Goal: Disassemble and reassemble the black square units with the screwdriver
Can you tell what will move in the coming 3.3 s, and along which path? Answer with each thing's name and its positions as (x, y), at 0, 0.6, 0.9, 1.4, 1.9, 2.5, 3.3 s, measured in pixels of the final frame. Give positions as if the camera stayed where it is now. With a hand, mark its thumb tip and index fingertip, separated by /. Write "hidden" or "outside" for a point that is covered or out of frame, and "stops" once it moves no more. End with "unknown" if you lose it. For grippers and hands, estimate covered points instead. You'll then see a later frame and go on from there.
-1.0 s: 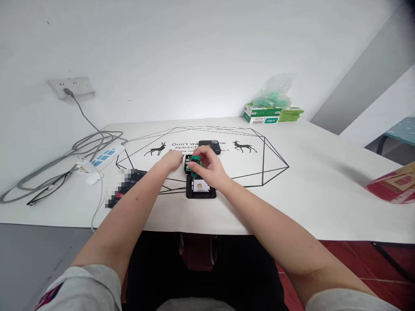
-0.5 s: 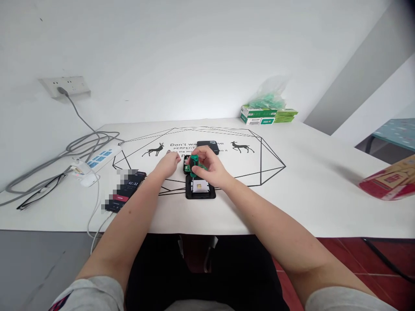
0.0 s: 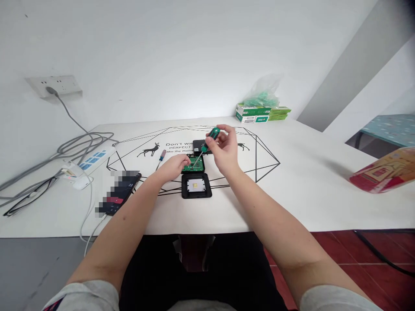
green and black screwdriver: (207, 144) (210, 142) (211, 141) (203, 157) stops
left hand: (186, 161)/(189, 165) (194, 165)/(193, 169) (196, 166)/(195, 171) (205, 180)/(202, 185) (203, 182)/(205, 186) (201, 180)/(203, 185) (174, 160)/(174, 163)
right hand: (206, 138)/(215, 128) (208, 136)/(218, 126) (206, 138)/(215, 127) (200, 162)/(200, 147) (201, 162)/(206, 147) (204, 154)/(205, 149) (208, 146)/(201, 149)

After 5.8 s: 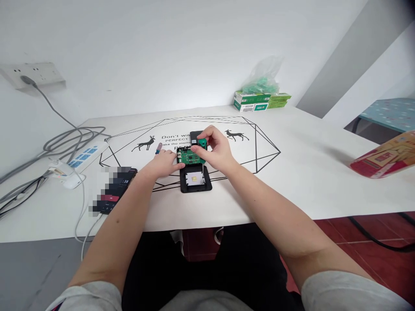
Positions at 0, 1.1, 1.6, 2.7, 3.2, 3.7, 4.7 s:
green and black screwdriver: (203, 152) (201, 154) (199, 154) (224, 142) hidden hidden hidden
black square cover with label and metal plate: (195, 180) (195, 180) (195, 180) (200, 178) (183, 144) (188, 152) (189, 156)
right hand: (191, 147)/(198, 141) (200, 143)/(198, 144) (200, 143)/(193, 143) (216, 136)/(216, 128) (191, 154)/(188, 137) (196, 164)/(187, 143) (197, 167)/(189, 147)

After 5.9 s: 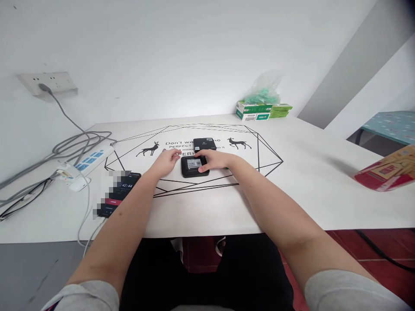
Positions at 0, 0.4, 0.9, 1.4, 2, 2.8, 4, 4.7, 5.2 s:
left hand: (176, 157)/(181, 154) (173, 159)/(177, 159) (180, 157)/(182, 159) (186, 161)/(187, 165) (183, 160)/(187, 162) (171, 157)/(173, 160) (168, 157)/(174, 155) (175, 153)/(178, 156) (196, 155)/(193, 158)
right hand: (198, 172)/(193, 157) (202, 179)/(195, 163) (197, 164)/(198, 164) (195, 164)/(197, 164) (196, 164)/(196, 164) (195, 183)/(190, 162) (193, 182)/(189, 161) (191, 166)/(189, 159) (194, 156)/(190, 159)

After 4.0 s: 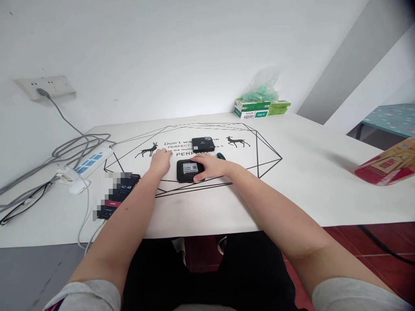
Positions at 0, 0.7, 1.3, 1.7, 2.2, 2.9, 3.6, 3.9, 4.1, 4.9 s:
green and black screwdriver: (222, 157) (222, 157) (222, 157) hidden hidden (218, 153) (205, 144) stops
left hand: (167, 158)/(172, 156) (174, 154)/(177, 156) (194, 155)/(191, 158) (187, 163)/(187, 158) (194, 177)/(191, 161) (199, 186)/(200, 163) (192, 190)/(186, 158) (189, 190)/(185, 158) stops
right hand: (192, 182)/(188, 161) (190, 166)/(188, 159) (192, 156)/(188, 159) (200, 160)/(198, 163) (201, 162)/(197, 167) (213, 153)/(210, 141) (202, 144)/(202, 131) (210, 136)/(204, 132) (204, 138)/(207, 134) (207, 141)/(202, 133)

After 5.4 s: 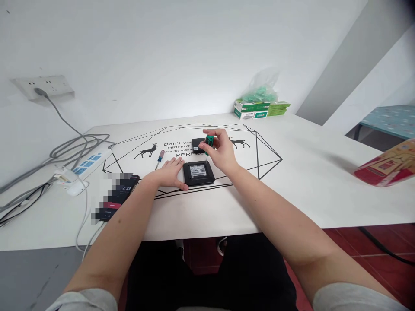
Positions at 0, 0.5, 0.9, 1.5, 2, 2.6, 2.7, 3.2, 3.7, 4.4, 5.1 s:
green and black screwdriver: (209, 147) (206, 146) (206, 145) (207, 146) (204, 146) (205, 146) (206, 145) (206, 143) (201, 147) stops
black square cover with label and metal plate: (198, 172) (198, 172) (198, 172) (198, 172) (198, 172) (198, 172) (198, 172) (206, 175) stops
black square case with green circuit board: (199, 179) (199, 179) (199, 179) (199, 179) (199, 179) (199, 179) (199, 179) (208, 182) stops
left hand: (189, 190)/(186, 159) (189, 190)/(185, 160) (189, 190)/(186, 159) (189, 190)/(185, 160) (189, 190)/(184, 160) (189, 191)/(185, 160) (188, 191)/(184, 160) (196, 194)/(192, 164) (199, 195)/(196, 163) stops
right hand: (199, 144)/(206, 135) (205, 140)/(200, 134) (202, 143)/(200, 133) (207, 136)/(204, 132) (206, 138)/(200, 134) (205, 139)/(202, 133) (201, 142)/(202, 134) (203, 139)/(208, 129) (197, 145)/(198, 134) (202, 139)/(198, 135) (200, 141)/(194, 136)

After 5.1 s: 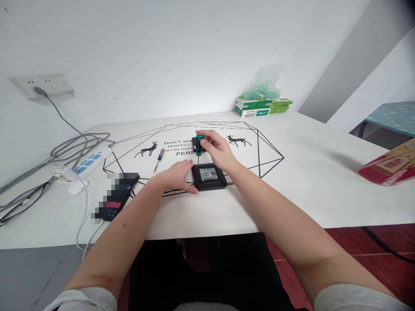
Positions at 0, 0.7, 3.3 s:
green and black screwdriver: (199, 147) (200, 147) (195, 155)
left hand: (199, 194)/(196, 163) (199, 195)/(194, 163) (198, 186)/(193, 156)
right hand: (200, 140)/(195, 134) (197, 141)/(201, 136) (197, 146)/(188, 143)

